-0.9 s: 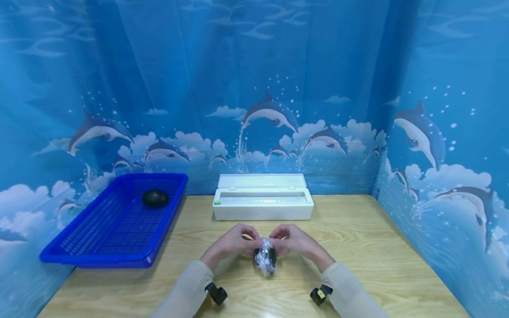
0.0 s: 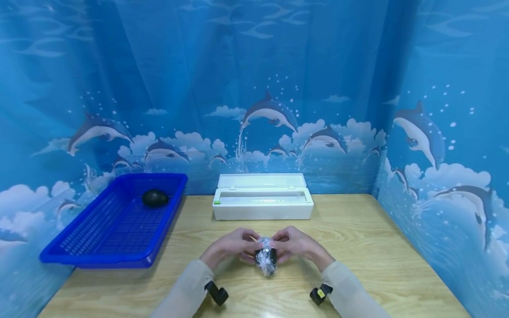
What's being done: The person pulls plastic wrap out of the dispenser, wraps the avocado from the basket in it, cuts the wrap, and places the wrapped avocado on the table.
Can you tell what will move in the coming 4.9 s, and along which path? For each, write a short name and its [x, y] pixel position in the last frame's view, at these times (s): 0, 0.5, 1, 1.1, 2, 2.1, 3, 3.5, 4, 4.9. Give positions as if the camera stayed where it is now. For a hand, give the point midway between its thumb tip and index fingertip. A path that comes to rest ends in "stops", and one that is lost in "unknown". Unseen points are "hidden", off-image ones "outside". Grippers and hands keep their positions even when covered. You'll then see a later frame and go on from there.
plastic-wrapped avocado: [266, 258] [266, 258] [266, 258] [266, 254] [269, 229] [269, 227] [326, 227] [338, 229] [348, 233] [349, 233]
left hand: [263, 245] [263, 245] [263, 245] [262, 240] [264, 221] [266, 221] [321, 221] [333, 224] [344, 228] [339, 226]
right hand: [270, 244] [269, 246] [269, 246] [270, 243] [273, 221] [275, 219] [327, 219] [341, 221] [348, 223] [351, 218]

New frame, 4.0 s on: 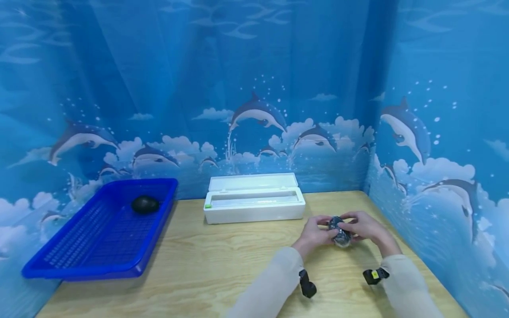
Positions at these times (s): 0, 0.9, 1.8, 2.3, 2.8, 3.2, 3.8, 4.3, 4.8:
plastic-wrapped avocado: [340, 231] [338, 230] [323, 232] stops
left hand: [336, 226] [330, 224] [272, 215] [219, 198] [220, 197] [223, 201] [221, 198] stops
right hand: [340, 222] [342, 216] [328, 207] [293, 196] [286, 197] [288, 191] stops

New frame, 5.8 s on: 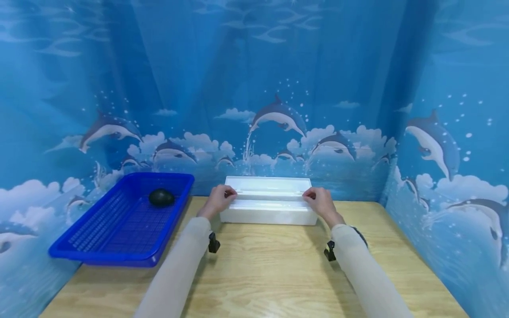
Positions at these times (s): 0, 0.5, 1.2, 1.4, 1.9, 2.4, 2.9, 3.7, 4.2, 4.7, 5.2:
clear plastic wrap sheet: [269, 200] [269, 200] [269, 194] [270, 194] [269, 190] [269, 186] [270, 183] [271, 178] [271, 173] [272, 168] [272, 163]
left hand: [236, 196] [236, 194] [234, 185] [234, 183] [233, 176] [233, 170] [232, 166] [231, 156] [230, 146] [230, 137] [228, 126]
right hand: [303, 197] [303, 196] [307, 186] [308, 184] [309, 176] [311, 170] [313, 167] [315, 158] [317, 147] [320, 138] [321, 128]

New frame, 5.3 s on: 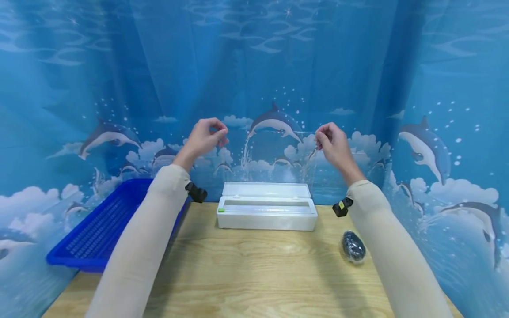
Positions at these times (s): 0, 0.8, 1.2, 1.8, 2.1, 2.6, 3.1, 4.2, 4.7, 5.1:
clear plastic wrap sheet: [269, 168] [270, 174] [271, 205] [269, 253] [269, 257] [268, 264] [268, 266] stops
left hand: [226, 131] [224, 147] [222, 197] [223, 289] [221, 305] [218, 315] outside [190, 221] [167, 198] [155, 191]
right hand: [317, 132] [325, 152] [329, 208] [320, 289] [319, 304] [319, 315] outside [316, 208] [311, 207] [309, 208]

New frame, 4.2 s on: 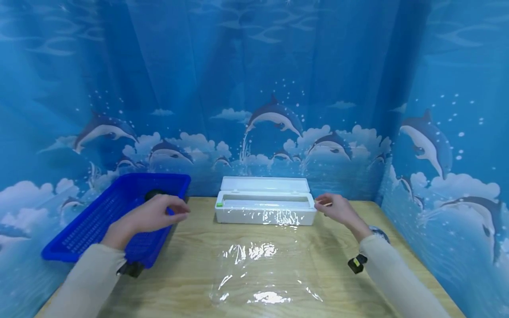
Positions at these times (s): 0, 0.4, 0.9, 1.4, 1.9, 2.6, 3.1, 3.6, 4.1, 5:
dark green avocado: [154, 194] [154, 194] [154, 194] [159, 197] [162, 198] [165, 200] [163, 198] [161, 189] [177, 191] [204, 213]
left hand: [188, 217] [164, 193] [152, 187] [152, 195] [156, 196] [162, 200] [160, 197] [160, 186] [175, 190] [204, 213]

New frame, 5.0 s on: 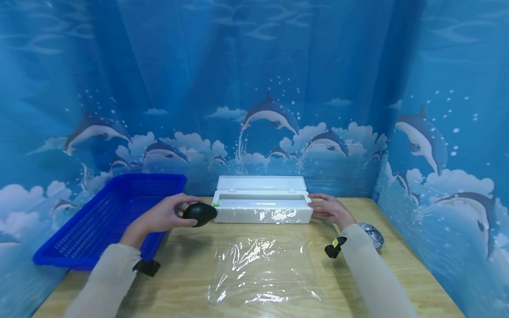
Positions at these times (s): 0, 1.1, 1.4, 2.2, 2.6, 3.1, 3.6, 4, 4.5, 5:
dark green avocado: [200, 214] [248, 237] [258, 243] [264, 254] [264, 253] [264, 249] stops
left hand: [200, 213] [248, 238] [259, 245] [266, 255] [263, 252] [263, 248] [257, 248] [246, 251] [237, 278] [239, 297]
right hand: [308, 201] [308, 201] [308, 201] [308, 201] [308, 201] [308, 201] [308, 201] [309, 200] [298, 259] [295, 299]

